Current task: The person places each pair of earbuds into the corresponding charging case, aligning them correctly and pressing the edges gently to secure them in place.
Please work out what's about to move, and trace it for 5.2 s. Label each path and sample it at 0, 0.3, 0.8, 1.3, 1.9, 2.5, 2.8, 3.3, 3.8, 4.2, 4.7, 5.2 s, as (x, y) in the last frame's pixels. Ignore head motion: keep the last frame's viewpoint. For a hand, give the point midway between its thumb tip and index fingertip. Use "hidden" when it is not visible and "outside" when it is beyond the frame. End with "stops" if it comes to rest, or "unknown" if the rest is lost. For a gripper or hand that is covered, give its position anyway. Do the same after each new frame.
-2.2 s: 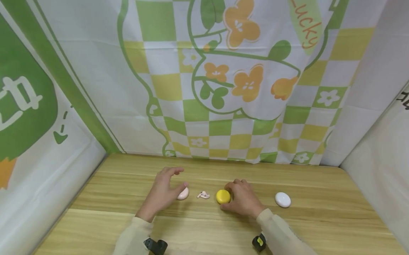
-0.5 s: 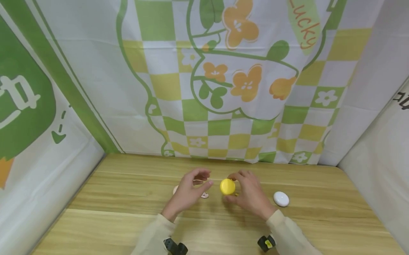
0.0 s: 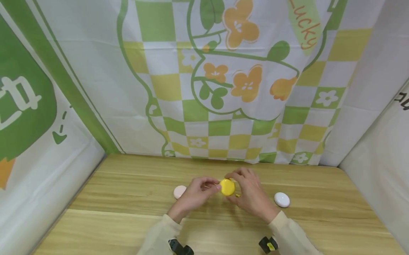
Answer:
right hand: (220, 186) (219, 187) (221, 185) (227, 178) (227, 180) (227, 178) (227, 179) (234, 184) (238, 202) (237, 203) (237, 204) (240, 199)

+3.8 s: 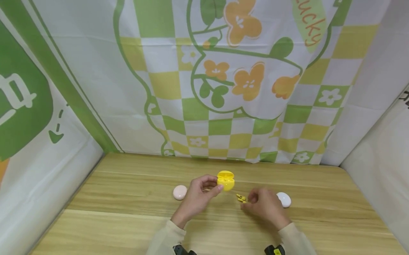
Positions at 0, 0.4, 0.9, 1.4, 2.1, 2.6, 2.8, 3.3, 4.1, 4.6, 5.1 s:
yellow charging case: (226, 181) (225, 182) (227, 185) (227, 185) (228, 186) (230, 189) stops
yellow earbud: (242, 201) (242, 201) (243, 202) (245, 199) (249, 185) (247, 183) (247, 184) (244, 185) (240, 186) (239, 187) (237, 188)
left hand: (216, 183) (215, 184) (218, 185) (218, 185) (218, 186) (220, 189) (221, 190) (223, 191) (224, 192) unknown
right hand: (239, 202) (237, 203) (238, 204) (241, 199) (245, 186) (243, 183) (242, 182) (239, 183) (235, 184) stops

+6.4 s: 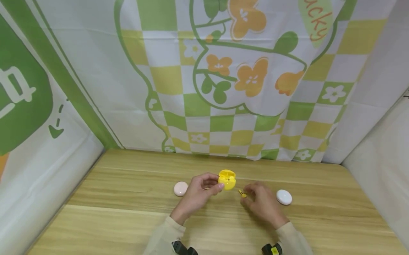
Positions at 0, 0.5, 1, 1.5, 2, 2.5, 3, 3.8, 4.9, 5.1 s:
yellow charging case: (227, 180) (227, 181) (225, 178) (224, 179) (224, 176) (227, 175) (229, 172) (231, 174) stops
yellow earbud: (243, 194) (243, 193) (244, 193) (243, 189) (246, 180) (249, 173) (246, 169) (241, 169) stops
left hand: (217, 181) (217, 181) (215, 180) (214, 180) (215, 178) (217, 176) (219, 173) (222, 175) (225, 177) (225, 177)
right hand: (236, 194) (234, 194) (235, 195) (236, 190) (238, 181) (241, 174) (240, 170) (234, 168) stops

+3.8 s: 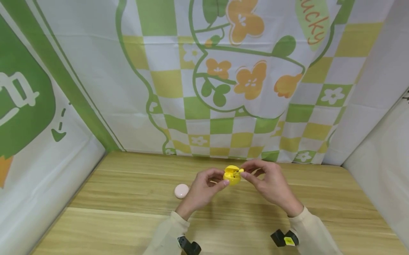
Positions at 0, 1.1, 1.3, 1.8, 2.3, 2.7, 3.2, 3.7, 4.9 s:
yellow charging case: (231, 176) (233, 177) (233, 178) (234, 178) (235, 181) (235, 181) (236, 182) (237, 183) (237, 178)
yellow earbud: (240, 171) (238, 173) (238, 173) (237, 174) (235, 174) (237, 175) (236, 175) stops
left hand: (222, 177) (225, 179) (225, 179) (226, 179) (228, 180) (227, 181) (228, 181) (229, 181) (226, 180)

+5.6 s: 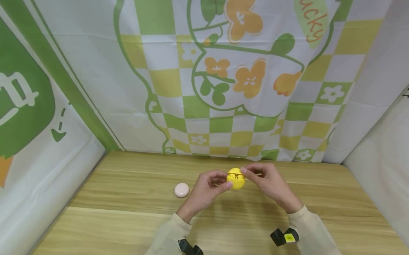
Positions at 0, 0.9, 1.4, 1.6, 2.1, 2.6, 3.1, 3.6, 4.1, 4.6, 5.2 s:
yellow charging case: (236, 178) (233, 177) (234, 178) (234, 177) (234, 179) (235, 181) (235, 182) (235, 187) (233, 194) stops
left hand: (226, 180) (224, 178) (224, 178) (224, 178) (225, 180) (225, 181) (225, 181) (208, 172) (205, 171) (200, 169) (185, 170)
right hand: (234, 171) (233, 171) (233, 177) (233, 178) (230, 180) (229, 182) (229, 182) (229, 187) (226, 193) (227, 194) (224, 190)

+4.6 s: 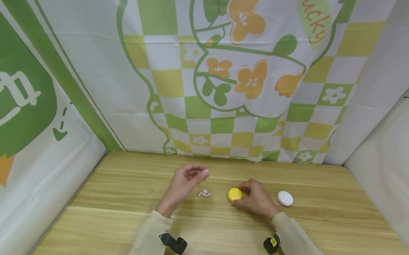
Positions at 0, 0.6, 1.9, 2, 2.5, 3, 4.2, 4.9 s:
pink charging case: (182, 190) (182, 190) (182, 190) (182, 190) (182, 190) (186, 188) (216, 190) (220, 192)
left hand: (201, 170) (186, 170) (178, 184) (179, 186) (180, 189) (184, 188) (212, 191) (216, 193)
right hand: (228, 194) (225, 190) (212, 193) (212, 193) (214, 194) stops

